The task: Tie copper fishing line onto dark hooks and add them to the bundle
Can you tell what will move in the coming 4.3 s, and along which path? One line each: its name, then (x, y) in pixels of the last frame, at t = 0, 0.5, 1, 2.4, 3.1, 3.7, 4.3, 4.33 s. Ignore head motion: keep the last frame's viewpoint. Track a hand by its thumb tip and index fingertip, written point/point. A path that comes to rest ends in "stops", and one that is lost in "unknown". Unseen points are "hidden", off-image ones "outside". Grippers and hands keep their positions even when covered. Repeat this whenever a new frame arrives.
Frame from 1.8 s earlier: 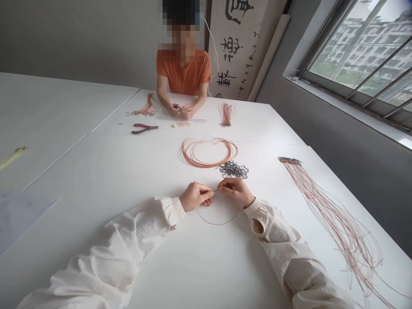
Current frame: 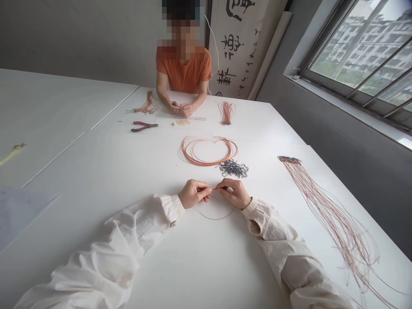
single copper fishing line: (216, 219) (218, 222) (220, 223) (217, 220) (217, 219) (218, 216) (213, 183) (213, 183)
dark fishing hook: (213, 190) hidden hidden hidden hidden hidden (209, 181) (209, 181)
left hand: (214, 190)/(214, 195) (214, 196)/(215, 194) (213, 190)/(211, 197) (213, 192)/(213, 196) (212, 190)/(213, 196) (214, 190)/(213, 194) (209, 182)/(209, 186) (209, 182)/(209, 186)

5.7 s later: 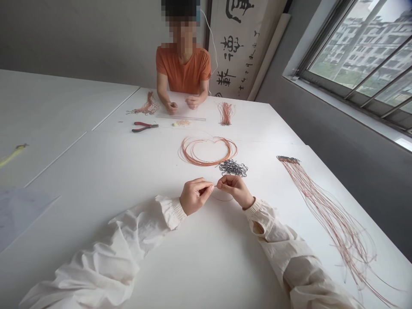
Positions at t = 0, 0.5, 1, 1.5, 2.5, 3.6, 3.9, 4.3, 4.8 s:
single copper fishing line: (223, 201) (217, 181) (222, 199) (224, 201) (221, 199) (216, 182) (219, 198) (222, 199) (218, 195)
right hand: (218, 184)/(219, 188) (217, 187)/(215, 190) (218, 186)/(218, 188) (218, 185)/(219, 187) (221, 193)/(221, 192) (216, 188)/(215, 190) (218, 188)/(216, 190) (219, 185)/(220, 188) (216, 185)/(217, 186)

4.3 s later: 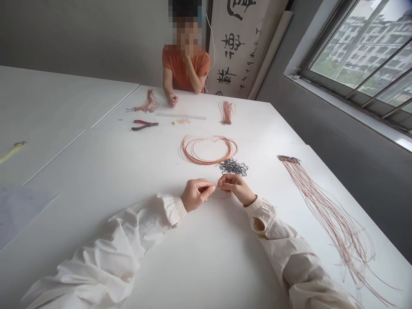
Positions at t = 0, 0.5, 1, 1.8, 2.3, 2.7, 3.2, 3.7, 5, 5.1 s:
single copper fishing line: (221, 198) (217, 194) (218, 203) (217, 178) (220, 201) (221, 202) (218, 201) (219, 200) (215, 198) (215, 199)
right hand: (218, 185)/(220, 188) (215, 184)/(216, 186) (217, 185)/(217, 187) (216, 188)/(214, 189) (216, 185)/(216, 188) (216, 186)/(216, 189) (215, 186)/(212, 188) (215, 185)/(216, 187) (215, 190)/(213, 193) (215, 189)/(211, 192)

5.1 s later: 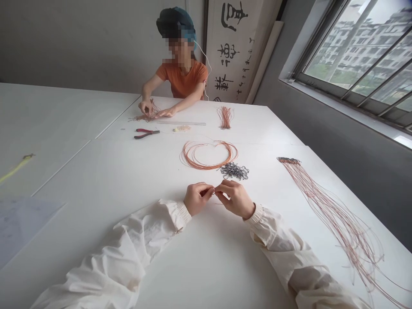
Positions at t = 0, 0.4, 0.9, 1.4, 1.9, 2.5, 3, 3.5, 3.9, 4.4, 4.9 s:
single copper fishing line: (218, 203) (222, 204) (220, 199) (223, 205) (223, 205) (221, 202) (228, 212) (228, 209) (226, 208) (224, 205) (225, 205)
dark fishing hook: (214, 186) (214, 187) (213, 188) (215, 192) (216, 192) (214, 188) (214, 189) (214, 190) (215, 191) (213, 192) (213, 195)
left hand: (215, 189)/(216, 193) (217, 193)/(218, 197) (215, 187)/(216, 191) (216, 188)/(218, 194) (217, 191)/(217, 196) (214, 188)/(214, 194) (216, 193)/(215, 200) (217, 196)/(217, 202) (215, 190)/(215, 197) stops
right hand: (217, 193)/(214, 197) (215, 187)/(217, 189) (217, 188)/(219, 190) (220, 186)/(221, 190) (219, 188)/(220, 191) stops

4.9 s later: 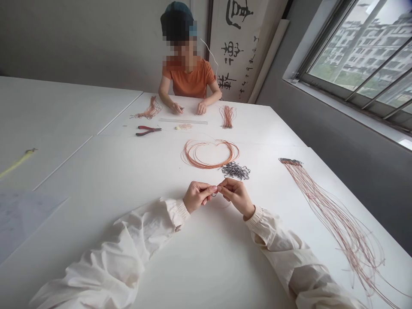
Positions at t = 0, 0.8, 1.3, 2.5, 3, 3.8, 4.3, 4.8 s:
single copper fishing line: (225, 204) (222, 185) (229, 203) (219, 183) (225, 188) (228, 182) (222, 189) (221, 189)
dark fishing hook: (214, 194) (204, 181) (215, 193) (207, 179) (214, 183) (218, 196) (216, 189) (216, 189)
left hand: (217, 187)/(217, 195) (207, 175)/(206, 185) (218, 188)/(216, 198) (208, 171)/(209, 182) (216, 178)/(215, 190) (223, 189)/(221, 199) (219, 183)/(219, 193) (219, 183)/(218, 195)
right hand: (218, 187)/(220, 192) (240, 205)/(241, 206) (220, 184)/(222, 188) (224, 189)/(228, 195) (232, 186)/(232, 185) (240, 177)/(242, 182) (223, 196)/(226, 199) (216, 199)/(221, 199)

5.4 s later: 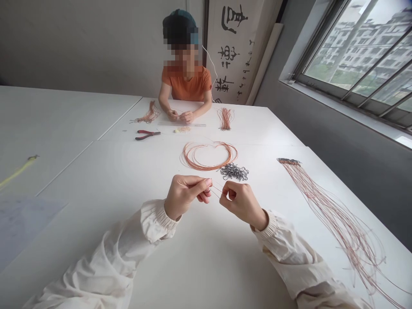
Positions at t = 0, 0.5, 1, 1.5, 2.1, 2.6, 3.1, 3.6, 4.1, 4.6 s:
single copper fishing line: (216, 191) (214, 189) (230, 180) (249, 172) (259, 172) (234, 228) (228, 208) (229, 212) (230, 213) (229, 209)
dark fishing hook: (209, 188) (209, 186) (211, 187) (215, 196) (212, 198) (212, 200) (213, 207) (218, 205) (221, 194) (220, 194)
left hand: (213, 182)/(212, 192) (210, 177)/(212, 187) (215, 181)/(215, 191) (219, 188)/(218, 199) (219, 190)/(216, 203) (219, 193)/(217, 206) (220, 199)/(216, 212) (219, 191)/(222, 209) (218, 197)/(224, 193) (215, 197)/(221, 195)
right hand: (225, 198)/(227, 199) (216, 200)/(215, 200) (234, 186)/(237, 190) (281, 156)/(289, 166) (311, 148)/(318, 159) (262, 190)/(253, 181) (229, 199)/(233, 205) (228, 196)/(230, 202) (227, 195)/(230, 199) (228, 198)/(228, 200)

